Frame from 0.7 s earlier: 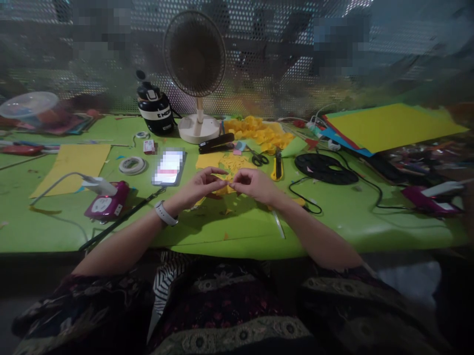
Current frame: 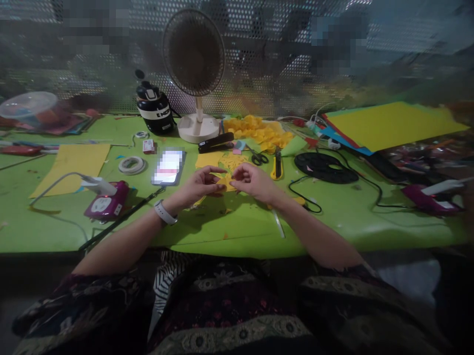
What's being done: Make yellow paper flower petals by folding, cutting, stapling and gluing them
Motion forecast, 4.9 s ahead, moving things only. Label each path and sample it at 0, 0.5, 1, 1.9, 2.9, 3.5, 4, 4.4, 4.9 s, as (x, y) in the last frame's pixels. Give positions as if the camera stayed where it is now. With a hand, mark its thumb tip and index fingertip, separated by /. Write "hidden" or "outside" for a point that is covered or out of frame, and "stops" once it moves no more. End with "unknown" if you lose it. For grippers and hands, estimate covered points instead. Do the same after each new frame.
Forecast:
small folded yellow paper piece: (226, 183) (227, 183) (227, 183) (227, 183) (229, 181) (260, 172) (291, 159) (278, 170) (299, 157)
left hand: (225, 187)/(225, 173) (226, 185)/(223, 185) (226, 184)/(223, 185) (227, 183)/(223, 186) (229, 183)/(222, 183) (255, 176)/(247, 177) (288, 207)/(293, 204) (247, 188)/(248, 189) (210, 157)/(209, 156)
right hand: (229, 184)/(234, 178) (230, 183)/(231, 174) (227, 185)/(232, 183) (227, 184)/(231, 182) (229, 180)/(234, 179) (265, 173)/(265, 164) (296, 162)/(295, 156) (284, 172)/(283, 164) (303, 159)/(304, 153)

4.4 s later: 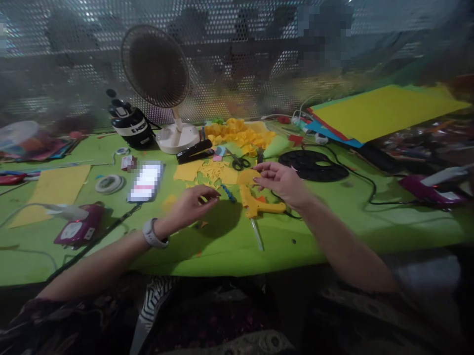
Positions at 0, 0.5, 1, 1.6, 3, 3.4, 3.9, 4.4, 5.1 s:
small folded yellow paper piece: (248, 177) (266, 162) (276, 156) (259, 165) (209, 208) (208, 207) (204, 209) stops
black stapler: (195, 152) (195, 152) (205, 149) (200, 151) (191, 205) (191, 208) stops
left hand: (218, 200)/(221, 199) (180, 171)/(181, 169) (208, 149)/(209, 149) (199, 155)/(197, 149) (186, 214)/(183, 209) stops
right hand: (252, 180)/(254, 170) (268, 165)/(272, 157) (277, 160)/(281, 153) (259, 171)/(264, 162) (214, 206)/(209, 193) (212, 208)/(208, 195) (207, 208)/(204, 197) (205, 210)/(205, 198) (210, 209)/(206, 198)

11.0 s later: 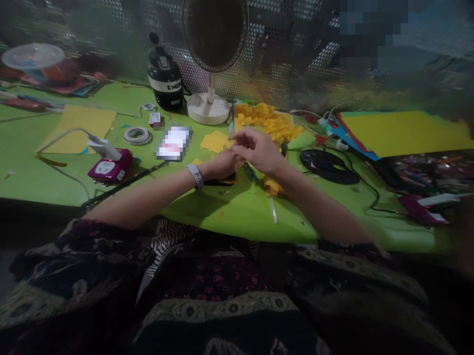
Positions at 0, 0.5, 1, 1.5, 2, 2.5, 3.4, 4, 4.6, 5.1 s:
right hand: (235, 150)/(231, 141) (241, 176)/(240, 167) (240, 179)/(238, 168) (239, 182)/(234, 171) stops

